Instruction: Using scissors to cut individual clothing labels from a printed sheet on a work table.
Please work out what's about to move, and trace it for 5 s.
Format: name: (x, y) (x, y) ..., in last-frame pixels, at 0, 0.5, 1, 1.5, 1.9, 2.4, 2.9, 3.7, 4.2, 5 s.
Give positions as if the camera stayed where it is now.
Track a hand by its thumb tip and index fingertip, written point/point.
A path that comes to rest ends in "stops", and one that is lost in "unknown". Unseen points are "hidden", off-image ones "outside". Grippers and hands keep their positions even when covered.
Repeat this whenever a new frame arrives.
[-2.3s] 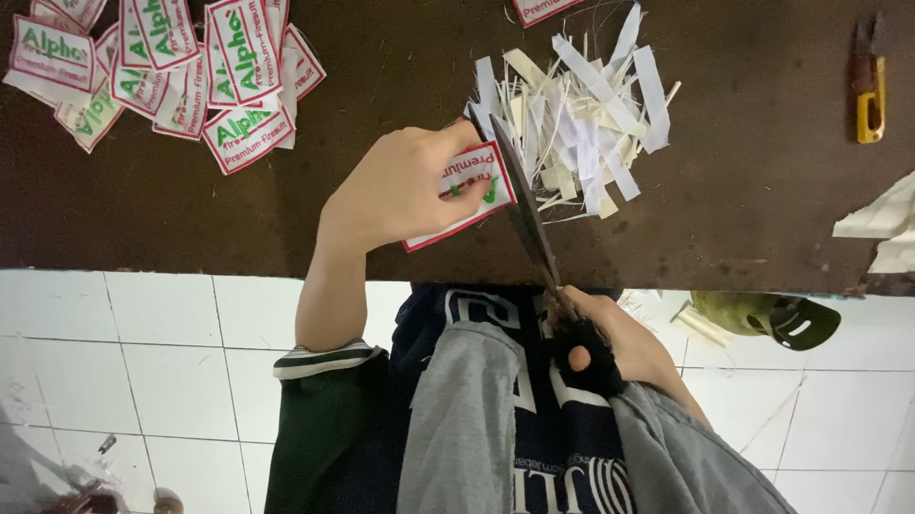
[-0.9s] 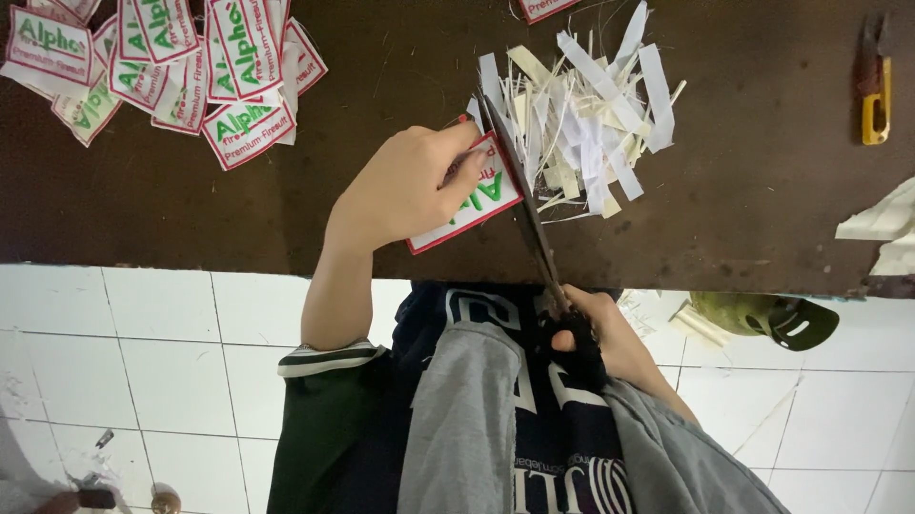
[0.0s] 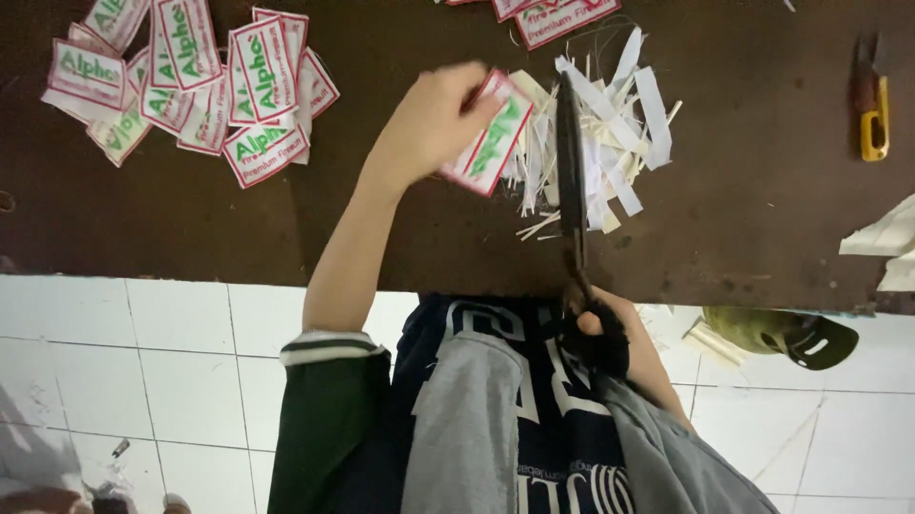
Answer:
large black scissors: (576, 246) (573, 243) (565, 248) (570, 249) (564, 252) (557, 261) (562, 267) (555, 265) (553, 262) (552, 257)
red-bordered Alpha clothing label: (265, 69) (265, 69) (251, 65) (269, 60) (395, 123) (481, 166) (469, 166) (466, 185) stops
left hand: (498, 94)/(476, 111) (442, 10)/outside (277, 72)/(211, 72) (288, 62)/(316, 81) (439, 114)/(432, 102) (512, 178)/(501, 154) (518, 185)/(496, 154) (519, 184)/(506, 183) (521, 179)/(508, 176) (528, 194)/(505, 166)
right hand: (581, 315)/(590, 326) (576, 309)/(579, 323) (570, 307)/(581, 321) (588, 318)/(577, 324) (557, 333)/(548, 323) (578, 353)/(537, 303) (588, 360)/(539, 301) (568, 355)/(545, 316) (566, 355)/(546, 324) (547, 337)/(555, 325)

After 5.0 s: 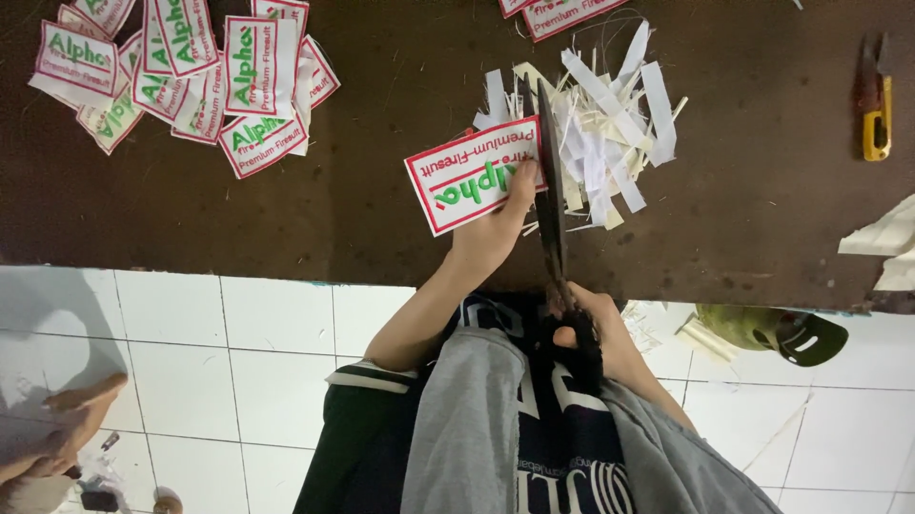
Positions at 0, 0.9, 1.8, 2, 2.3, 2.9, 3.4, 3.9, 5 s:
red-bordered Alpha clothing label: (476, 174) (456, 154) (449, 136) (443, 136) (430, 134) (470, 177) (485, 171) (465, 160) (478, 168)
left hand: (534, 190)/(512, 161) (498, 154)/(507, 144) (439, 152)/(444, 164) (433, 148)/(444, 160) (420, 145)/(431, 155) (438, 194)/(465, 182) (545, 272)/(510, 174) (516, 169)/(514, 178) (527, 187)/(515, 166)
right hand: (551, 333)/(558, 322) (577, 330)/(558, 314) (570, 356)/(562, 332) (568, 357)/(564, 336) (568, 359)/(559, 336) (564, 344)/(547, 330) (568, 346)/(543, 323) (582, 356)/(541, 318) (574, 342)/(547, 311)

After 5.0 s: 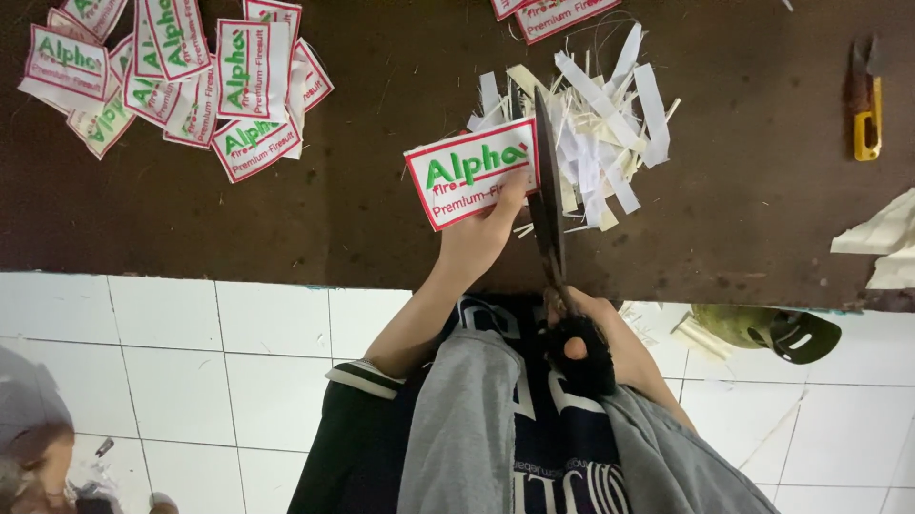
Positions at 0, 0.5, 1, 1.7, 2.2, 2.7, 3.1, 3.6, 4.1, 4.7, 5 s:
red-bordered Alpha clothing label: (473, 173) (474, 169) (472, 168) (430, 145) (454, 131) (485, 144) (485, 143) (485, 144) (481, 140) (493, 168) (498, 173)
left hand: (522, 191)/(510, 170) (533, 185)/(520, 173) (532, 175)/(511, 185) (474, 143)/(497, 138) (499, 175)/(493, 175) (516, 195)/(506, 175) (521, 196)/(513, 174) (515, 199)/(509, 167) (515, 190)/(511, 160) (509, 173)/(502, 165) (513, 179)/(507, 169)
right hand: (570, 345)/(543, 314) (561, 341)/(537, 306) (547, 327)/(547, 319) (573, 342)/(563, 324) (564, 356)/(542, 323) (572, 353)/(547, 325) (573, 355)/(552, 328) (561, 343)/(552, 329) (545, 333)/(557, 329) (560, 351)/(554, 331) (564, 353)/(543, 325)

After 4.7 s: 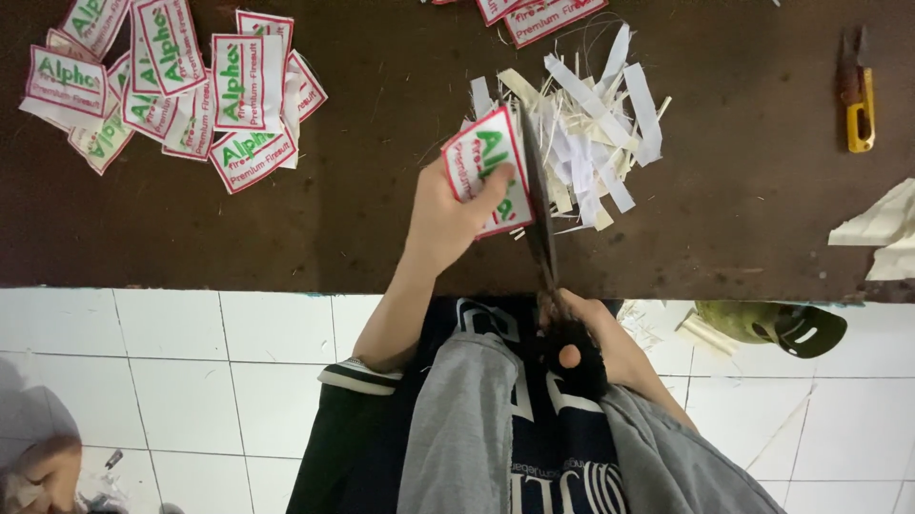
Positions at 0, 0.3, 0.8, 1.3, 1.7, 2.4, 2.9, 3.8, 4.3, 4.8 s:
large black scissors: (546, 263) (548, 264) (547, 262) (546, 259) (561, 243) (566, 241) (570, 228) (567, 229) (574, 230) (557, 265)
red-bordered Alpha clothing label: (246, 83) (246, 83) (246, 83) (246, 83) (246, 83) (246, 83) (246, 83) (247, 71) (355, 90) (446, 136)
left hand: (503, 176)/(497, 168) (508, 182)/(502, 172) (510, 186)/(508, 175) (509, 187)/(503, 174) (483, 166)/(483, 155) unknown
right hand: (558, 352)/(553, 332) (563, 354)/(543, 326) (562, 347)/(541, 321) (543, 331)/(554, 327) (562, 322)/(560, 318) (578, 312)/(566, 319) (573, 305)/(558, 304) (593, 287)/(573, 277) (559, 334)/(531, 305) (579, 359)/(539, 311)

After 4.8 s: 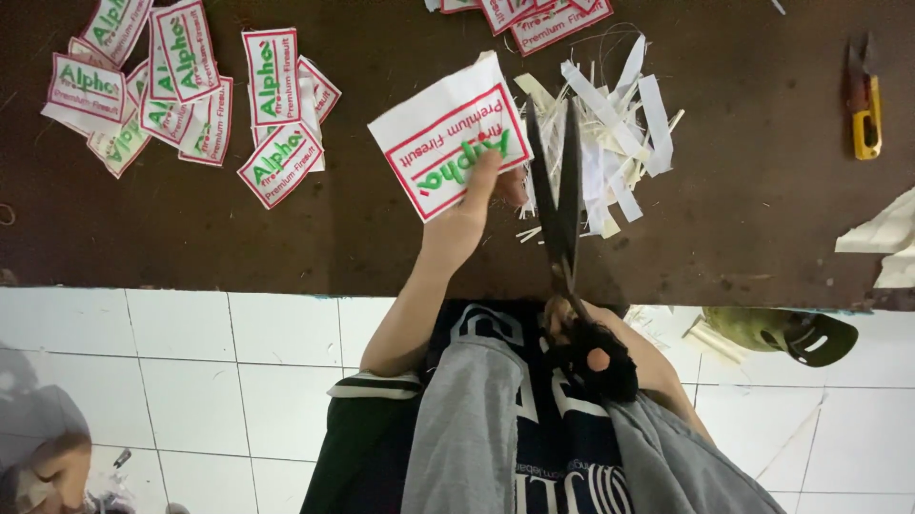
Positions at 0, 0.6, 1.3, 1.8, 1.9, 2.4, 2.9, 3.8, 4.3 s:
red-bordered Alpha clothing label: (452, 140) (455, 165) (446, 167) (451, 177) (451, 179) (450, 181) (462, 174) (488, 154) (476, 138)
left hand: (493, 160)/(512, 172) (524, 197)/(501, 184) (516, 192)/(495, 175) (527, 197)/(500, 181) (523, 199)/(499, 185) (523, 204)/(499, 178) (520, 202)/(509, 177) (525, 172)/(530, 173) (510, 168)/(507, 166)
right hand: (583, 362)/(543, 313) (580, 360)/(549, 329) (569, 345)/(563, 334) (574, 360)/(551, 335) (572, 356)/(557, 335) (549, 344)/(562, 336) (550, 345)/(559, 335) (561, 333)/(564, 331) (583, 359)/(547, 327)

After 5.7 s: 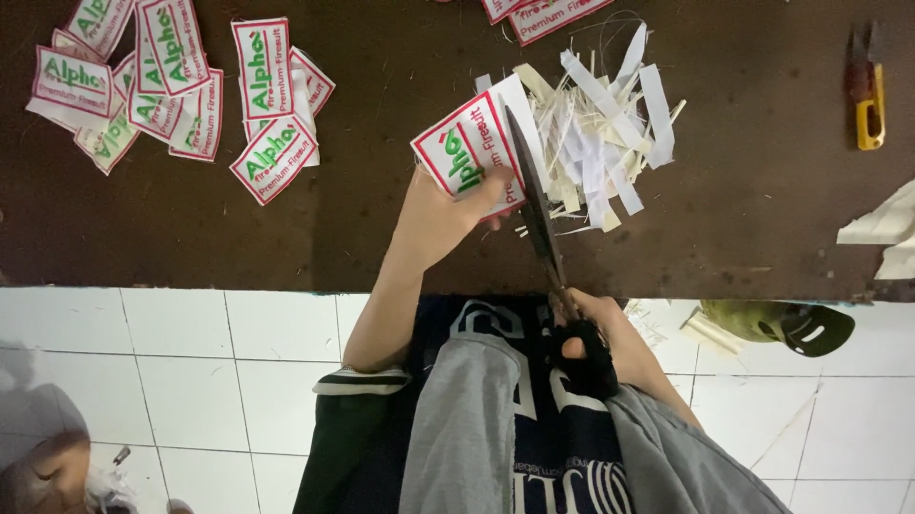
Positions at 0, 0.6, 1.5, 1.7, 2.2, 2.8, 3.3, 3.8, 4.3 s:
red-bordered Alpha clothing label: (473, 147) (480, 154) (476, 165) (477, 165) (491, 188) (502, 205) (508, 201) (516, 220) (506, 211)
left hand: (503, 176)/(499, 159) (509, 189)/(504, 171) (495, 165)/(485, 151) (499, 166)/(487, 154) (514, 178)/(508, 171) (527, 200)/(519, 190) (518, 197)/(520, 193) (524, 215)/(528, 215) (513, 211)/(516, 196)

